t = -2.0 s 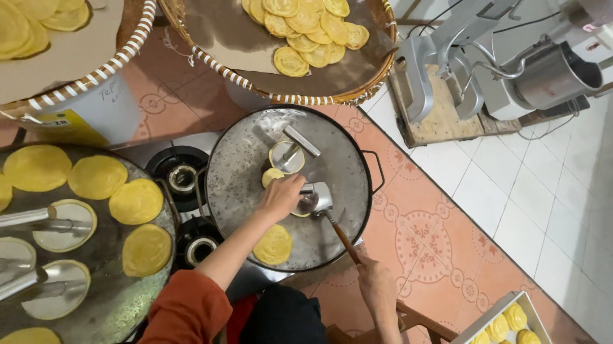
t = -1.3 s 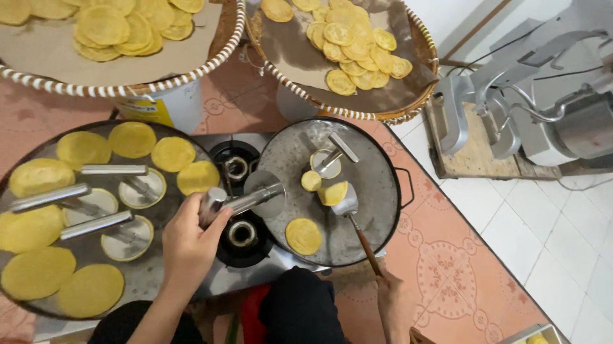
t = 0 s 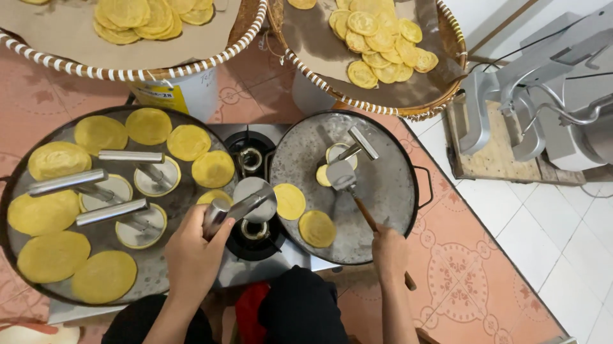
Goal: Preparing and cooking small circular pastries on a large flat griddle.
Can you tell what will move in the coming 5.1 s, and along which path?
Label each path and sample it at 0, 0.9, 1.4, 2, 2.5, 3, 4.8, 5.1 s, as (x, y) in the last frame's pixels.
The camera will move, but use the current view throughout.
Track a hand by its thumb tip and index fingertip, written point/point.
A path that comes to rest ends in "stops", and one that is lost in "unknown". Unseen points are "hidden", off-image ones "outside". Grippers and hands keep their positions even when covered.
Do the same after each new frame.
metal spatula with wooden handle: (359, 203) (432, 221) (434, 218) (428, 215) (431, 217) (414, 278) (356, 223) (345, 188)
steel T-handled dough press: (241, 205) (363, 192) (367, 192) (377, 193) (378, 191) (369, 186) stops
steel T-handled dough press: (349, 152) (349, 152) (349, 152) (349, 152) (349, 152) (349, 152) (334, 154) (311, 157)
left hand: (230, 219)/(213, 211) (368, 193)/(370, 183) (377, 187)/(380, 180) (384, 183)/(386, 181) (385, 179)/(386, 178) (396, 188)/(397, 171) (337, 146)/(341, 141) (314, 156)/(317, 144)
right hand: (381, 233)/(382, 233) (437, 279)/(446, 269) (439, 277)/(450, 268) (435, 275)/(445, 265) (438, 278)/(449, 268) outside/(454, 327) (377, 285)/(380, 267) (361, 227)/(363, 212)

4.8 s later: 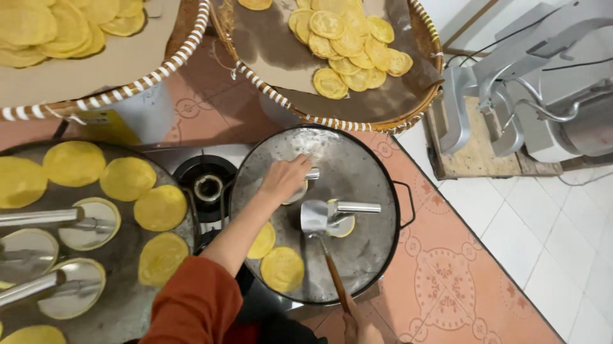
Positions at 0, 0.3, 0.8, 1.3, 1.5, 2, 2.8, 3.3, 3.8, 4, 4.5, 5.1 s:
metal spatula with wooden handle: (328, 256) (312, 222) (311, 216) (304, 216) (296, 219) (299, 216) (282, 229) (308, 266) (328, 296) (323, 287) outside outside
steel T-handled dough press: (298, 183) (271, 191) (268, 189) (268, 185) (252, 175) (144, 236) (152, 255) (304, 186) (309, 186) (313, 179) stops
flat yellow pastry: (295, 184) (295, 184) (295, 184) (295, 184) (266, 192) (274, 169) (250, 197) (258, 190) stops
left hand: (300, 174)/(304, 168) (274, 189)/(275, 177) (270, 187)/(272, 177) (267, 183)/(268, 169) (247, 172)/(241, 161) (108, 253)/(82, 261) (130, 267)/(112, 269) (306, 181)/(312, 174) (318, 189)/(316, 173) (310, 187)/(311, 166) (244, 268)/(238, 248) outside
right hand: (352, 327)/(355, 305) (331, 266)/(332, 248) (333, 261)/(333, 244) (332, 257)/(330, 240) (329, 258)/(327, 241) (318, 263)/(319, 248) (307, 277)/(309, 260) unknown

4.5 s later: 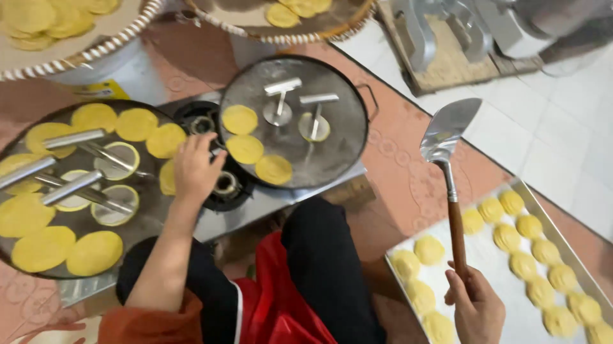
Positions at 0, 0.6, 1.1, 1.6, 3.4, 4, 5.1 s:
metal spatula with wooden handle: (453, 201) (485, 317) (503, 300) (492, 279) hidden hidden hidden
flat yellow pastry: (274, 169) (274, 169) (274, 169) (274, 169) (274, 169) (282, 150) (266, 171)
small stack of yellow dough rounds: hidden (395, 220) (411, 217) (452, 211) (402, 279) (175, 212) (171, 168)
yellow dough round: hidden hidden hidden hidden hidden (249, 127) (235, 134)
left hand: (223, 153)/(213, 136) (398, 231)/(404, 211) (430, 228)/(415, 202) (446, 213)/(455, 205) (402, 280)/(397, 259) (174, 210)/(168, 201) (170, 167)/(167, 157)
right hand: (447, 276)/(453, 261) outside outside/(539, 341) (518, 316)/(514, 315) (384, 318)/(373, 293) (290, 149)/(289, 142) (283, 168)/(278, 162)

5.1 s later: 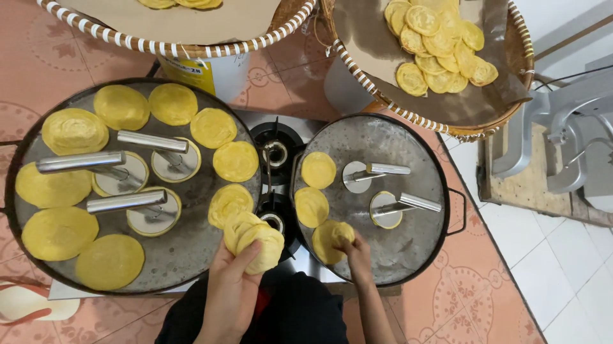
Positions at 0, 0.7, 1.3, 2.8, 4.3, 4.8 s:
steel T-handled dough press: (367, 175) (367, 173) (356, 195) (367, 168) (373, 178) (373, 178)
small stack of yellow dough rounds: (254, 242) (256, 243) (261, 244) (266, 249) (295, 233) (350, 200)
yellow dough round: (343, 234) (361, 183) stops
left hand: (254, 243)/(250, 219) (240, 238)/(252, 223) (256, 243)/(261, 225) (262, 249)/(266, 231) (297, 237)/(301, 222) (351, 206)/(347, 197)
right hand: (341, 239)/(339, 228) (382, 178)/(385, 156) (366, 194)/(363, 186) (378, 164)/(380, 156) (355, 237)/(351, 226) outside/(506, 333)

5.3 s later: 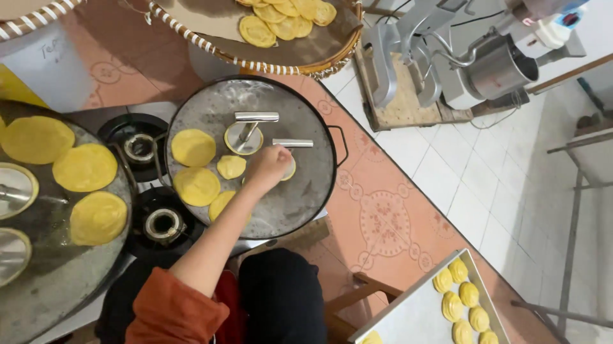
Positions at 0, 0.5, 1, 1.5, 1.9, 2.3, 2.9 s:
metal spatula with wooden handle: hidden (425, 303) (332, 196) (332, 196) (322, 190) (319, 212) (329, 173)
steel T-handled dough press: (286, 156) (284, 160) (294, 162) (293, 159) (289, 157) (297, 139) (249, 110)
left hand: (290, 157)/(289, 155) (320, 169)/(314, 139) (300, 154)/(296, 146) (298, 151)/(291, 146) (295, 146)/(283, 142) (296, 130)/(283, 134) (224, 115)/(206, 131)

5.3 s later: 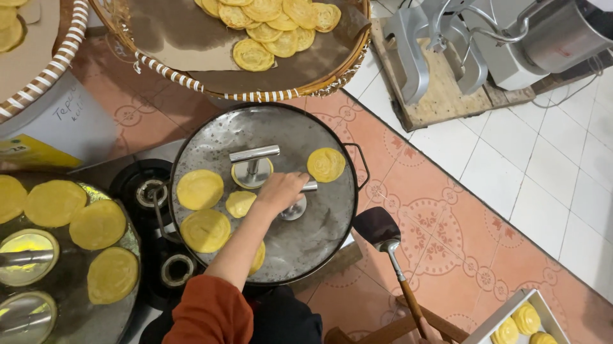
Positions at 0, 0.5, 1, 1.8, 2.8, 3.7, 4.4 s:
metal spatula with wooden handle: hidden hidden (403, 274) (313, 181) (302, 172) (301, 183) (282, 163)
steel T-handled dough press: (253, 164) (253, 164) (253, 164) (252, 159) (242, 148) (163, 120) (155, 121)
yellow dough round: (252, 173) (252, 173) (252, 173) (252, 173) (252, 173) (252, 173) (212, 155)
left hand: (300, 195)/(301, 183) (299, 197)/(299, 186) (300, 187)/(301, 185) (257, 153)/(250, 143) (242, 144)/(234, 133) (147, 124)/(132, 130) (130, 131)/(113, 134)

